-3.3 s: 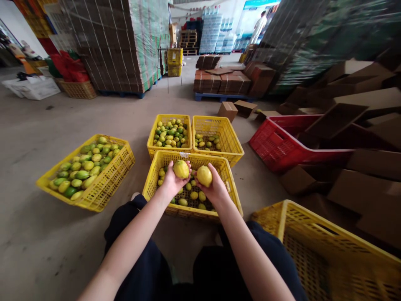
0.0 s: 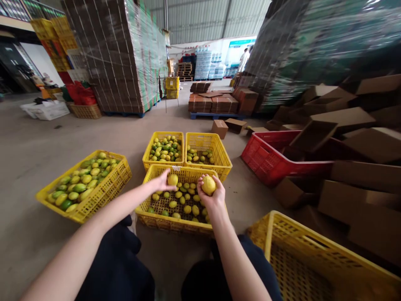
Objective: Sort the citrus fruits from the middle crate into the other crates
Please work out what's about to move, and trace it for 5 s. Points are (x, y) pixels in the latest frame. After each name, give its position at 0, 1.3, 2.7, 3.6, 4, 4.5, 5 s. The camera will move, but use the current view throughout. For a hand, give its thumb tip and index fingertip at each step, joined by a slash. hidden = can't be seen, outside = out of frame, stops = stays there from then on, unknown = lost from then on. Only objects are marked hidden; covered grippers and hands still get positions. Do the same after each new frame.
small yellow lemon: hidden hidden hidden (146, 184) (151, 175) (176, 176) (181, 178)
yellow-green lemon: hidden hidden hidden hidden (165, 170) (189, 176) (193, 176)
left hand: (172, 170)/(176, 178) (155, 199)/(153, 198) (159, 187)/(160, 186) (146, 182)/(147, 183) (155, 182)/(153, 173) (181, 181)/(177, 169) (185, 187)/(180, 173)

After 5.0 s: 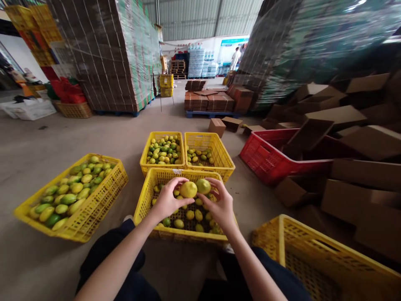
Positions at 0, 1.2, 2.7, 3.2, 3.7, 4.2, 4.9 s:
small yellow lemon: (189, 190) (176, 185) (169, 190) (169, 189) (169, 189) (172, 184) (177, 185)
yellow-green lemon: (203, 186) (193, 186) (193, 197) (195, 199) (192, 194) (194, 187) (192, 187)
left hand: (194, 201)/(187, 183) (170, 183)/(177, 177) (166, 177)/(174, 181) (166, 179)/(176, 182) (165, 185)/(173, 182) (180, 193)/(173, 178) (183, 196)/(179, 176)
right hand: (198, 192)/(203, 182) (198, 185)/(194, 180) (194, 182)/(188, 189) (197, 188)/(190, 190) (193, 186)/(189, 190) (187, 194)/(195, 181) (186, 193)/(193, 181)

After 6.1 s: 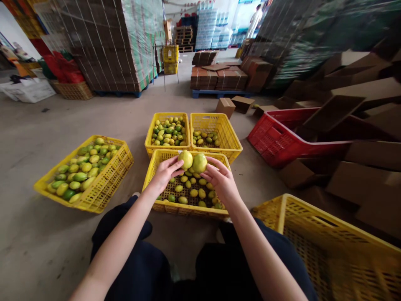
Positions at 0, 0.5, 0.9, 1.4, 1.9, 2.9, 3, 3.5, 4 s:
small yellow lemon: (185, 160) (187, 163) (188, 160) (187, 160) (187, 161) (185, 162) (181, 164) (176, 165) (176, 169)
left hand: (183, 161)/(186, 156) (188, 166)/(188, 158) (183, 162)/(182, 157) (180, 160)/(182, 156) (185, 162)/(186, 159) (178, 160)/(183, 159) (175, 160)/(184, 157) (174, 159)/(182, 155) (173, 162)/(175, 155)
right hand: (207, 165)/(205, 158) (200, 169)/(199, 160) (206, 167)/(205, 161) (209, 164)/(206, 159) (203, 167)/(201, 160) (205, 167)/(204, 163) (208, 166)/(204, 161) (210, 164)/(200, 154) (204, 160)/(199, 156)

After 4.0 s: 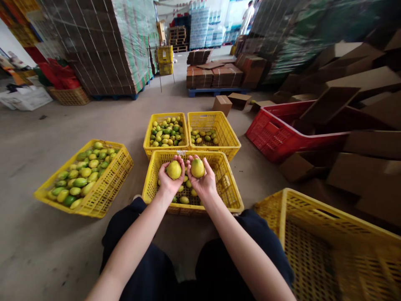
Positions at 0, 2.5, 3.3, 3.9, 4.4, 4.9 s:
large bumpy green lemon: hidden (221, 172) hidden hidden (224, 156) (239, 182)
left hand: (171, 163)/(173, 156) (203, 150)/(204, 151) (166, 199)/(164, 201) (165, 197)/(163, 199) (172, 198)/(170, 200) (182, 195)/(179, 195)
right hand: (202, 159)/(196, 155) (179, 221)/(178, 216) unknown

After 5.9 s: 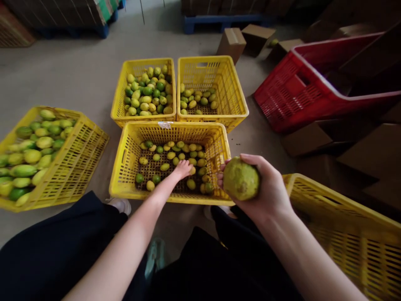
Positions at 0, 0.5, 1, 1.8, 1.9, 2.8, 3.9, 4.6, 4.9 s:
large bumpy green lemon: (241, 179) (179, 185) (171, 187) (167, 201) (170, 187) (186, 163) (183, 162) (184, 162) (182, 156)
pale yellow oval lemon: (191, 170) (160, 142) (146, 173) (132, 193) (142, 178) (131, 159) (147, 158) (147, 161) (133, 157)
left hand: (193, 173)/(194, 168) (146, 145)/(156, 138) (156, 201)/(155, 164) (98, 182)/(133, 195) (119, 165)/(138, 173) (111, 148)/(126, 148) (129, 149)/(139, 149) (139, 150)/(139, 154) (150, 176)/(125, 148)
right hand: (239, 157)/(233, 158) (167, 171)/(167, 174) (161, 178)/(156, 185) (165, 236)/(135, 210) (175, 197)/(149, 184) (186, 150)/(173, 158) (185, 155)/(175, 155) (187, 153)/(179, 159) (156, 172)/(180, 147)

